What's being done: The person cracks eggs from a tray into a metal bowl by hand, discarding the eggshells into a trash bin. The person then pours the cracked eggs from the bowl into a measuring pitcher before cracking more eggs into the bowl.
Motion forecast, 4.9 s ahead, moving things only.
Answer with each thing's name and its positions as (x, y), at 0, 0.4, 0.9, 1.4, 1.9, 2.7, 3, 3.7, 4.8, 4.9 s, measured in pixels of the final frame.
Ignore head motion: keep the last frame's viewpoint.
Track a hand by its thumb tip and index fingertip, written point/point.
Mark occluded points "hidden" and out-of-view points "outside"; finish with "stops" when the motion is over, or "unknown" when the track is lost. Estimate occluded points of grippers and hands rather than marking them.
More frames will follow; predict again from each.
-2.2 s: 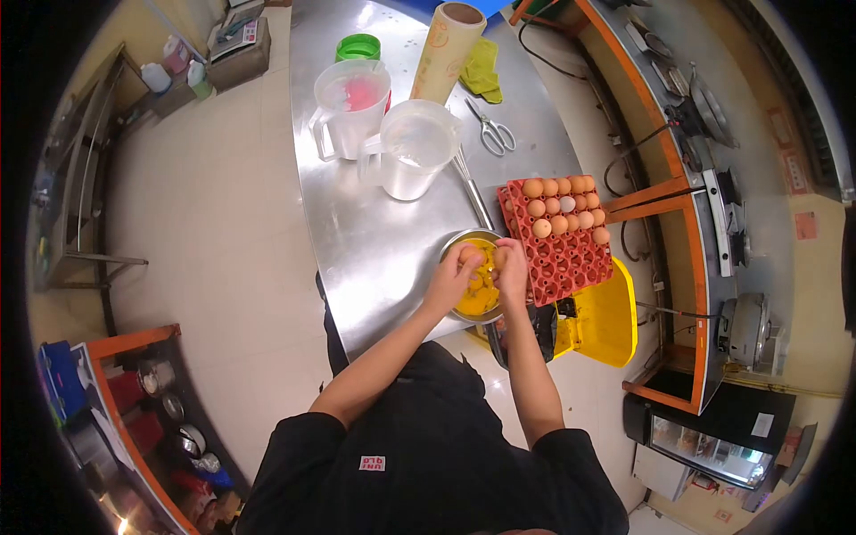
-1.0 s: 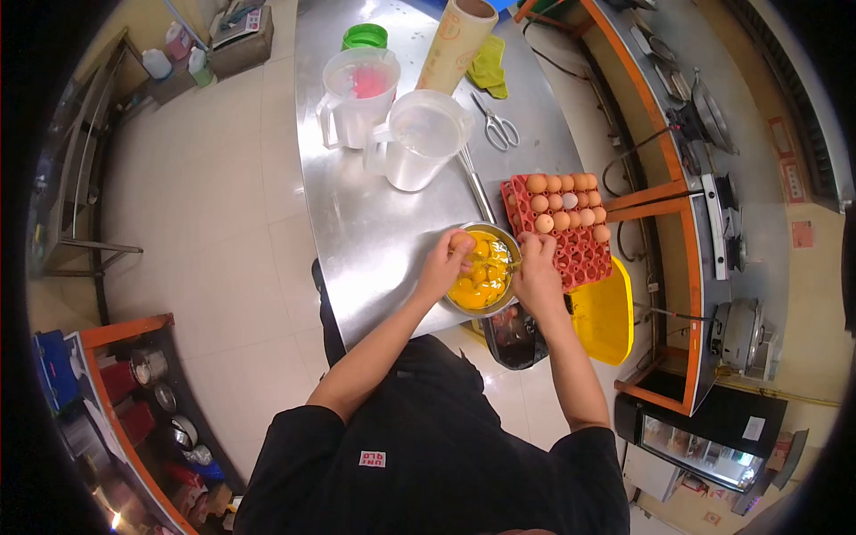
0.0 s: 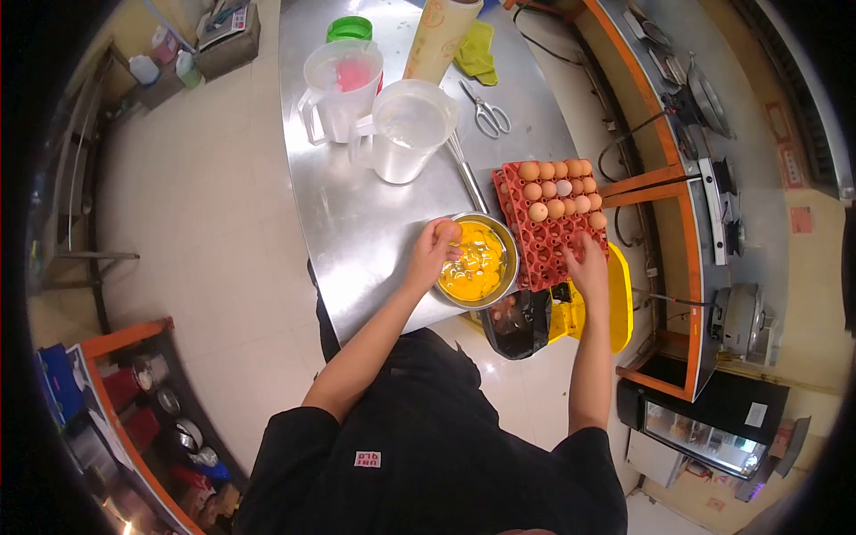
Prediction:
brown egg: (448, 231) (446, 232) (465, 240) (460, 236) (456, 234) (456, 234) (456, 234) (451, 233) (464, 235) (461, 234)
brown egg: (538, 211) (541, 213) (502, 238) (493, 247) (515, 243) (578, 307) hidden hidden hidden hidden
brown egg: (532, 191) (532, 191) (532, 191) (532, 191) (532, 191) (532, 191) (532, 191) (533, 192) (487, 241) (496, 241)
left hand: (449, 228)/(452, 223) (446, 225)/(450, 222) (473, 239)/(467, 230) (466, 235)/(464, 229) (460, 231)/(461, 225) (457, 230)/(459, 225) (457, 230)/(460, 225) (449, 225)/(455, 224) (470, 234)/(465, 226) (468, 234)/(463, 226)
right hand: (563, 253)/(576, 239) (539, 215)/(550, 199) (508, 227)/(500, 221) (484, 254)/(489, 241) (509, 258)/(514, 225) (573, 326)/(572, 305) (576, 323)/(581, 299) (523, 203)/(537, 186) (494, 231)/(483, 230) (506, 228)/(494, 226)

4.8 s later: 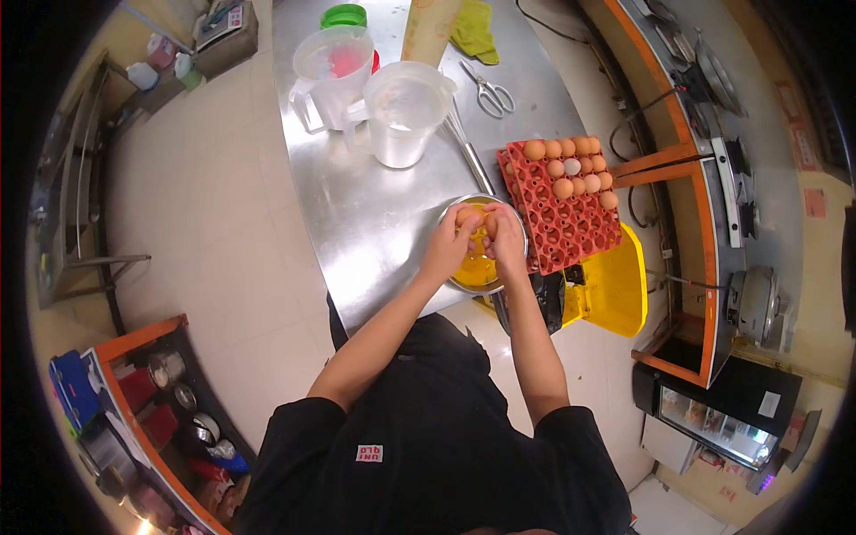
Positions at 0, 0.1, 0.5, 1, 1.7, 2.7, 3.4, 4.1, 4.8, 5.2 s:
brown egg: (492, 223) (501, 223) (494, 225) (505, 232) (497, 238) (547, 251) hidden hidden hidden hidden
brown egg: (534, 150) (534, 150) (534, 150) (534, 150) (534, 150) (534, 150) (533, 146) (530, 230) (496, 229) (494, 238)
left hand: (473, 217)/(469, 209) (471, 217)/(467, 209) (481, 227)/(474, 215) (468, 213)/(465, 207) (463, 211)/(461, 204) (455, 207)/(458, 203) (455, 208)/(459, 205) (473, 216)/(472, 208) (482, 225)/(475, 215) (465, 214)/(462, 206)
right hand: (499, 213)/(488, 212) (511, 209)/(499, 207) (501, 211)/(488, 216) (494, 232)/(496, 225) (490, 244)/(492, 233) (537, 262)/(544, 237) (527, 149)/(533, 141) (543, 221)/(532, 212) (502, 221)/(494, 219) (482, 245)/(490, 235)

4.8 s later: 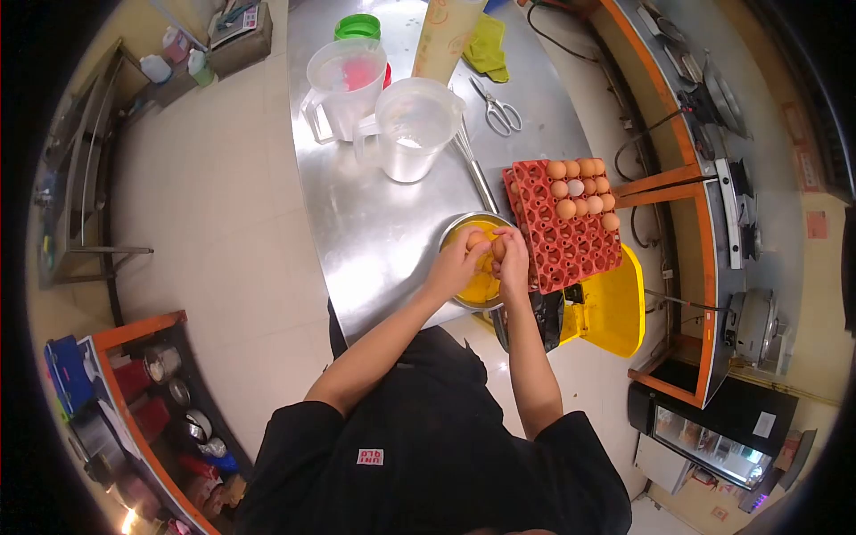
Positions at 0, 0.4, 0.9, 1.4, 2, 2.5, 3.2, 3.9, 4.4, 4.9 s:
brown egg: (476, 241) (463, 233) (462, 233) (461, 232) (458, 230) (460, 231) (459, 230) (458, 232) (458, 230) (466, 235)
brown egg: (499, 247) (496, 256) (492, 262) (495, 263) (507, 249) (556, 322) hidden hidden hidden hidden
whitish egg: (575, 187) (575, 187) (575, 187) (575, 187) (575, 187) (575, 187) (593, 183) (575, 187) stops
brown egg: (566, 209) (566, 209) (566, 209) (566, 209) (566, 209) (566, 209) (566, 209) (566, 209) (593, 210) (533, 247)
left hand: (485, 243)/(479, 232) (469, 231)/(466, 223) (468, 230)/(466, 224) (466, 229)/(465, 223) (463, 229)/(463, 222) (463, 229)/(463, 222) (463, 227)/(463, 221) (462, 229)/(462, 222) (461, 227)/(462, 221) (468, 233)/(466, 228)
right hand: (505, 239)/(497, 237) (484, 262)/(492, 253) (485, 271)/(490, 258) (490, 272)/(495, 255) (500, 260)/(509, 225) (586, 282)/(597, 263) (595, 182)/(604, 179) (579, 189)/(586, 180) (576, 215)/(583, 200) (546, 236)/(536, 228)

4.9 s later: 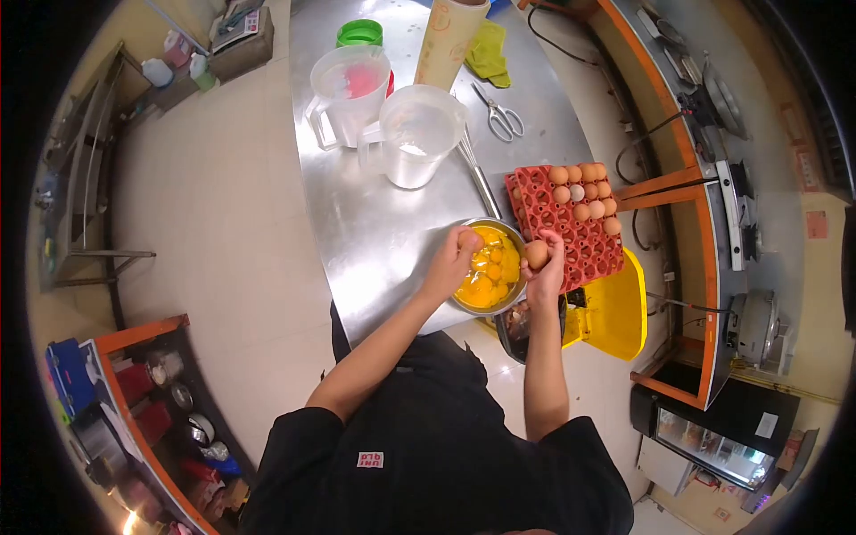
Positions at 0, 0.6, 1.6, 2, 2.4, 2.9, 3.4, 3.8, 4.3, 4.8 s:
metal bowl: (486, 266) (486, 266) (486, 266) (486, 266) (486, 266) (484, 266) (485, 266) (504, 245) (520, 180) (502, 138)
brown egg: (469, 241) (476, 248) (429, 233) (480, 257) (450, 255) (409, 253) (350, 226) stops
brown egg: (536, 253) (510, 260) (540, 246) (570, 285) hidden hidden hidden hidden hidden hidden
left hand: (472, 239)/(469, 233) (485, 253)/(479, 241) (427, 227)/(436, 224) (489, 256)/(491, 249) (640, 429)/(643, 394) (420, 260)/(415, 253) (353, 221)/(355, 221) (354, 224)/(350, 216) stops
right hand: (548, 242)/(538, 233) (517, 250)/(505, 244) (528, 274)/(541, 234) (558, 299)/(570, 276) (580, 311)/(582, 308) (506, 310)/(510, 300) (497, 299)/(502, 290) (519, 290)/(523, 276) (552, 231)/(550, 218) (552, 185)/(549, 176)

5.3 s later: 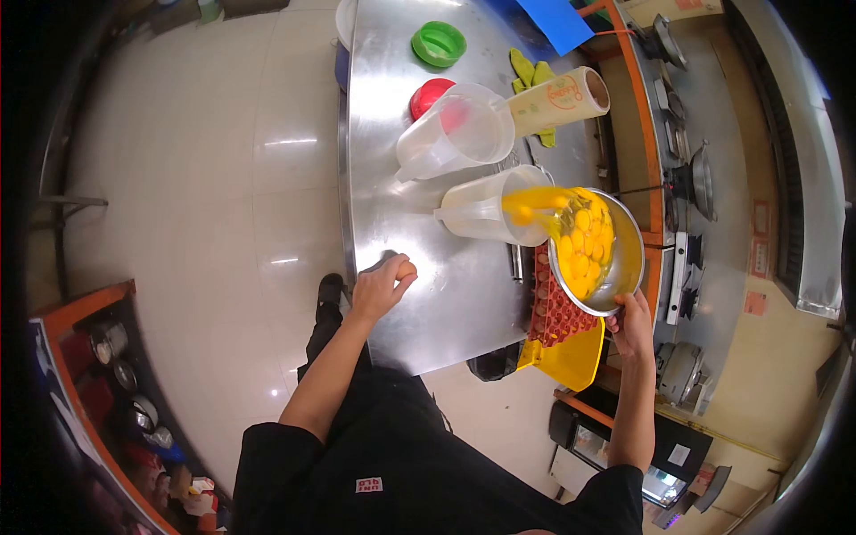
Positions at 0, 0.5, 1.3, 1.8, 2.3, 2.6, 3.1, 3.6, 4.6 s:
metal bowl: (595, 251) (596, 250) (608, 233) (605, 223) (609, 211) (618, 209) (645, 211) (577, 202) (576, 214)
right hand: (619, 294)/(616, 287) (622, 291)/(619, 286) (635, 277)/(632, 271) (636, 264)/(633, 254) (649, 260)/(666, 227) (664, 258)/(687, 211) (690, 269)/(723, 228) (615, 252)/(642, 207) (585, 260)/(586, 265)

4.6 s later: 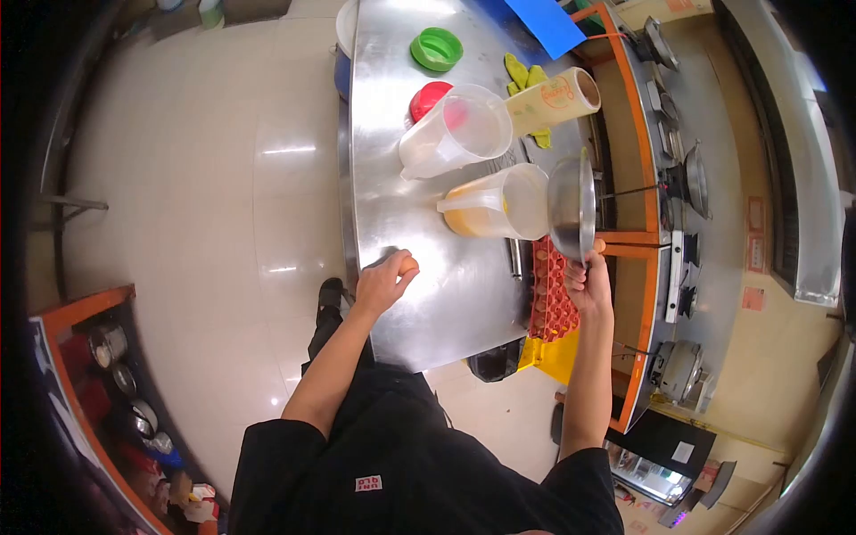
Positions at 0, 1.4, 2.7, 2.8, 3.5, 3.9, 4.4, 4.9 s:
metal bowl: (572, 207) (504, 304) stops
brown egg: (407, 266) (472, 300) (522, 313) (521, 312) (519, 309) stops
brown egg: (597, 290) (597, 290) (531, 317) (529, 317) (527, 326) (530, 325) (524, 325) (522, 323)
left hand: (415, 271)/(407, 254) (474, 298)/(471, 287) (529, 314)/(519, 301) (529, 315)/(519, 301) (520, 297)/(517, 303) (519, 294)/(514, 296) stops
right hand: (582, 252)/(584, 257) (600, 304)/(609, 297) (541, 311)/(535, 306) (538, 312)/(533, 307) (532, 313)/(525, 309) (532, 313)/(528, 307) (527, 312)/(522, 306) (524, 311)/(521, 309)

